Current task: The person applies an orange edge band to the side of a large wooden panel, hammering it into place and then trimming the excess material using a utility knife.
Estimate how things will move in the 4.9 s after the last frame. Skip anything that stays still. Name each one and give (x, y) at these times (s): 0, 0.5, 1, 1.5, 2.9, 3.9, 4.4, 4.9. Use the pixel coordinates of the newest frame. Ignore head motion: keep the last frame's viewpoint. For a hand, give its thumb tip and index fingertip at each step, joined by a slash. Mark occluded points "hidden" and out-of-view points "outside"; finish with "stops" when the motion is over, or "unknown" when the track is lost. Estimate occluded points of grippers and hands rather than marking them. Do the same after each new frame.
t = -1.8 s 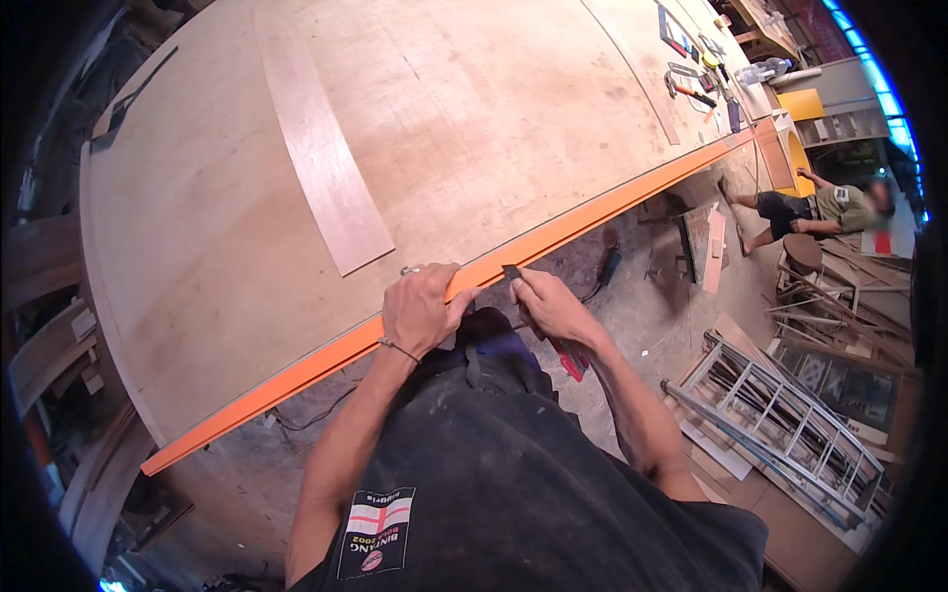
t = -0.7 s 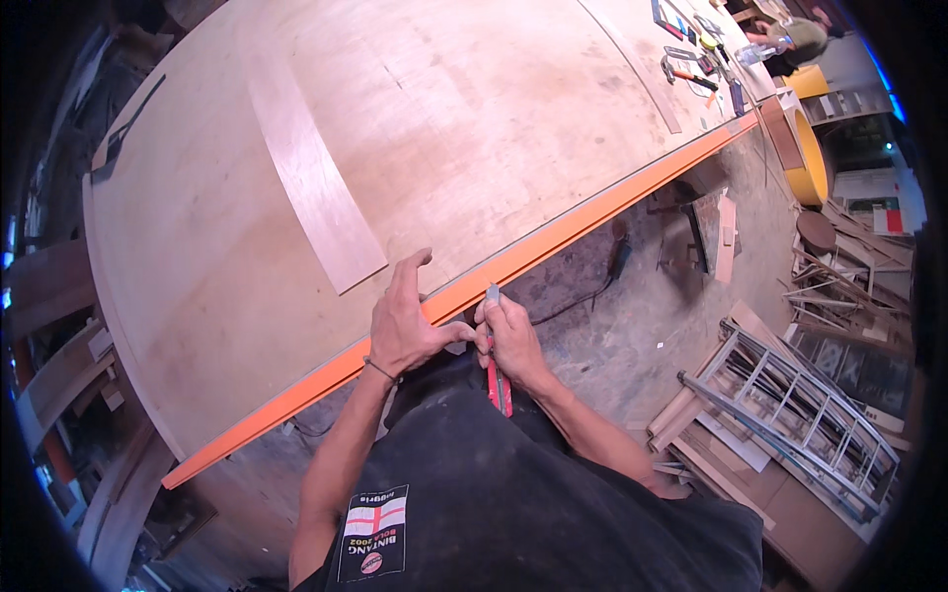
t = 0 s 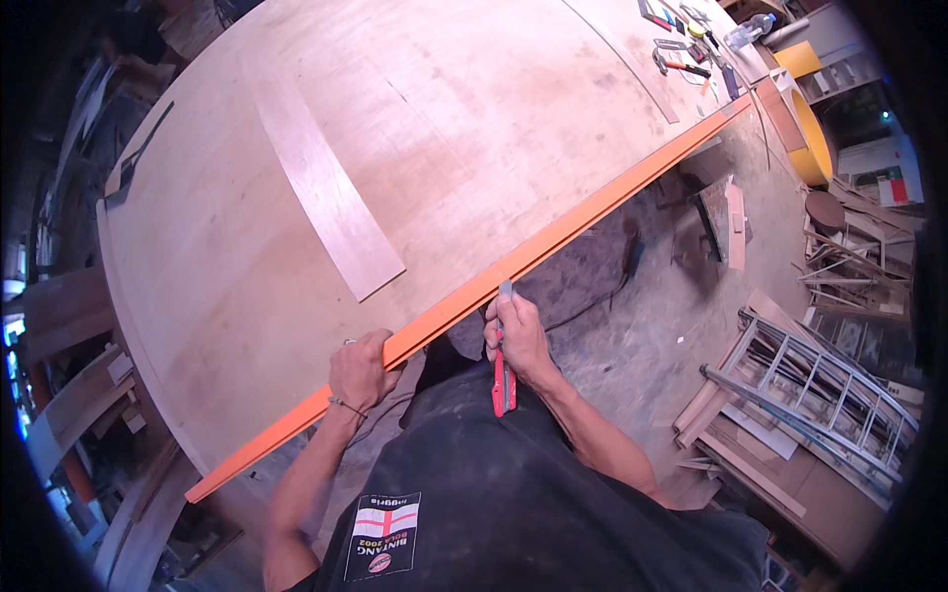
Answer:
large grey panel with orange edge band: (477, 292) (474, 292) (473, 289) (466, 296) (466, 295) (456, 307) (460, 305) (473, 290)
red utility knife: (504, 363) (517, 363) (517, 354) (499, 361) (510, 357) (477, 350) (522, 351) (531, 351)
left hand: (401, 364)/(389, 341) (401, 360)/(388, 343) (402, 361)/(387, 342) (410, 353)/(390, 343) (413, 341)/(388, 337) (413, 335)/(396, 321) (414, 337)/(399, 321) (471, 306)/(460, 280)
right hand: (501, 293)/(490, 316) (500, 292)/(494, 316) (507, 294)/(495, 315) (503, 292)/(494, 314) (500, 294)/(493, 315) (487, 290)/(472, 307) (504, 295)/(501, 316) (506, 301)/(501, 319)

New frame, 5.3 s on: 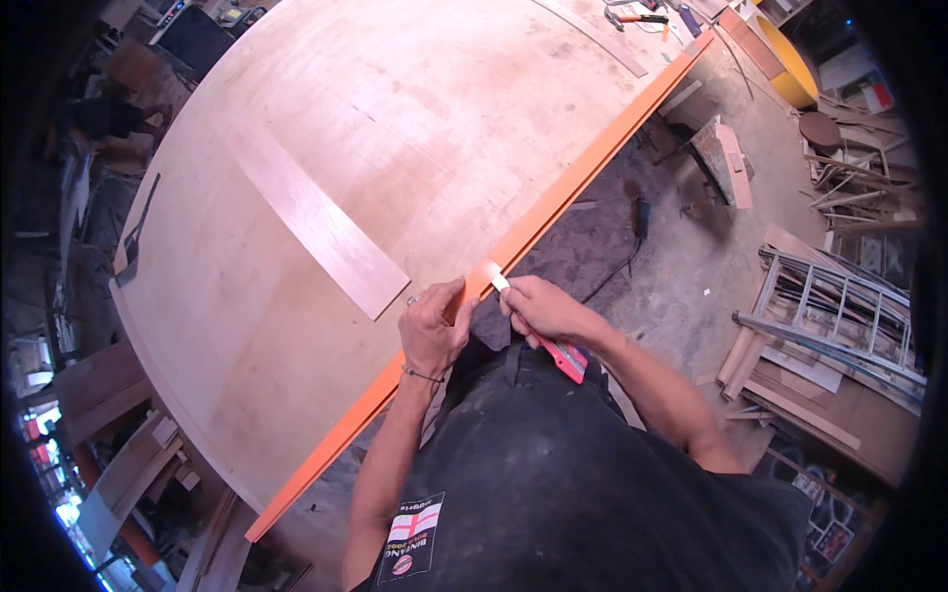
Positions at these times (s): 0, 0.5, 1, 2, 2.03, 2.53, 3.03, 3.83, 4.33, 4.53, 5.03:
large grey panel with orange edge band: (480, 278) (509, 256) (506, 268) (511, 265) (511, 265) (499, 269) (498, 272) (486, 277) (459, 319) (462, 321) (476, 334)
red utility knife: (547, 339) (497, 364) (469, 356) (478, 354) (478, 354) (470, 364) (473, 370) (476, 381) (503, 385) (505, 379) (512, 399)
left hand: (472, 297)/(462, 282) (505, 270)/(476, 245) (507, 252)/(482, 228) (493, 262)/(482, 247) (492, 262)/(482, 246) (488, 257)/(486, 245) (490, 256)/(489, 247) (494, 255)/(489, 242) (435, 384)/(431, 332) (434, 413)/(420, 354) (437, 414)/(442, 370)
right hand: (505, 292)/(508, 314) (481, 302)/(480, 324) (476, 282)/(469, 304) (482, 290)/(474, 311) (481, 289)/(473, 309) (476, 298)/(463, 320) (475, 305)/(463, 324) (469, 320)/(461, 340) (495, 334)/(489, 355) (499, 338)/(494, 359) (524, 338)/(515, 366)

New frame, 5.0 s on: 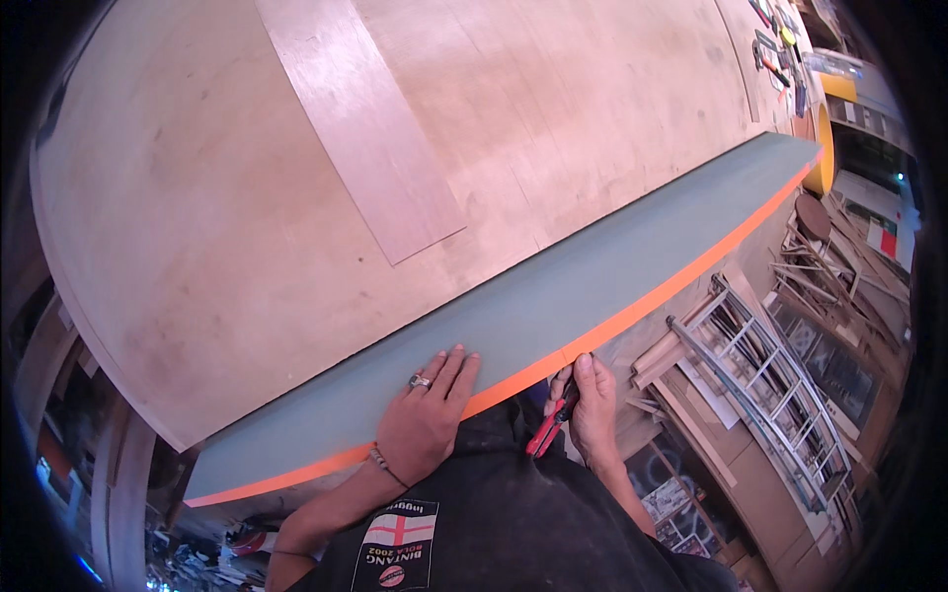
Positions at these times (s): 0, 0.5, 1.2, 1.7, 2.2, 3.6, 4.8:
large grey panel with orange edge band: (526, 323) (516, 356) (502, 376) (499, 373) (495, 373) (516, 364) (509, 293)
red utility knife: (554, 414) (556, 435) (571, 449) (570, 449) (570, 447) (563, 432) (544, 371)
left hand: (450, 405)/(471, 357) (461, 418)/(480, 373) (477, 439)/(499, 401) (476, 438)/(497, 400) (477, 437)/(498, 399) (458, 422)/(485, 377) (419, 359)/(427, 318)
right hand: (587, 351)/(561, 374) (595, 364)/(569, 385) (598, 390)/(576, 408) (596, 389)/(575, 407) (598, 388)/(575, 406) (585, 365)/(562, 383) (552, 304)/(530, 324)

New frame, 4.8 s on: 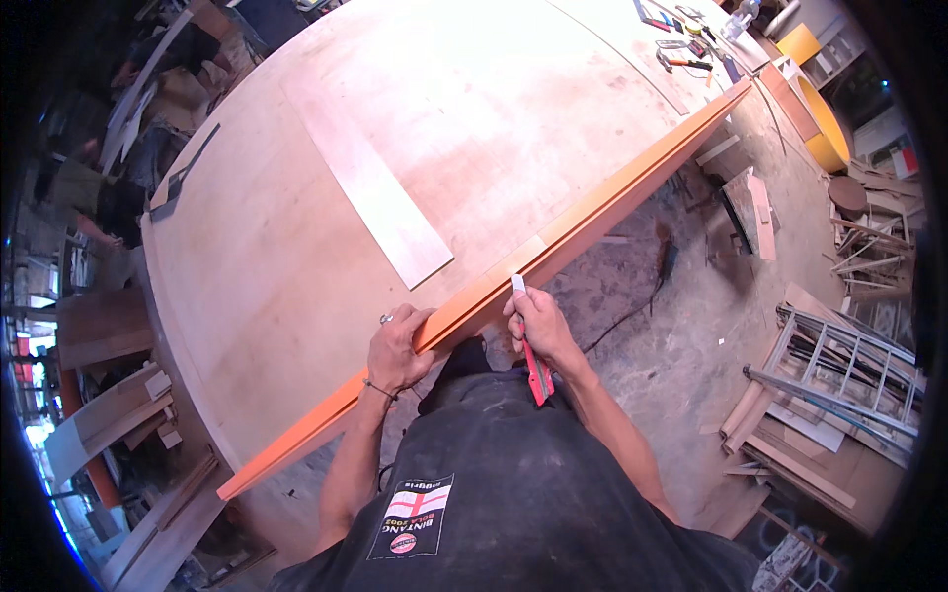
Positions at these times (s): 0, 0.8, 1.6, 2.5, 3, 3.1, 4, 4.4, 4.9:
large grey panel with orange edge band: (489, 292) (491, 290) (498, 293) (503, 293) (499, 290) (500, 289) (499, 289) (504, 278) (510, 274)
red utility knife: (532, 351) (530, 358) (554, 348) (512, 366) (523, 360) (525, 358) (540, 354) (555, 348) (554, 349)
left hand: (431, 347)/(432, 313) (510, 336)/(470, 291) (487, 326)/(471, 292) (471, 326)/(467, 297) (473, 322)/(469, 296) (473, 322)/(469, 295) (481, 323)/(471, 292) (503, 297)/(489, 273) (501, 292)/(492, 275)
right hand: (518, 288)/(509, 311) (516, 290)/(509, 315) (527, 294)/(525, 321) (507, 300)/(502, 328) (508, 297)/(502, 319) (509, 296)/(503, 317) (515, 301)/(514, 324) (519, 295)/(525, 324) (526, 295)/(527, 322)

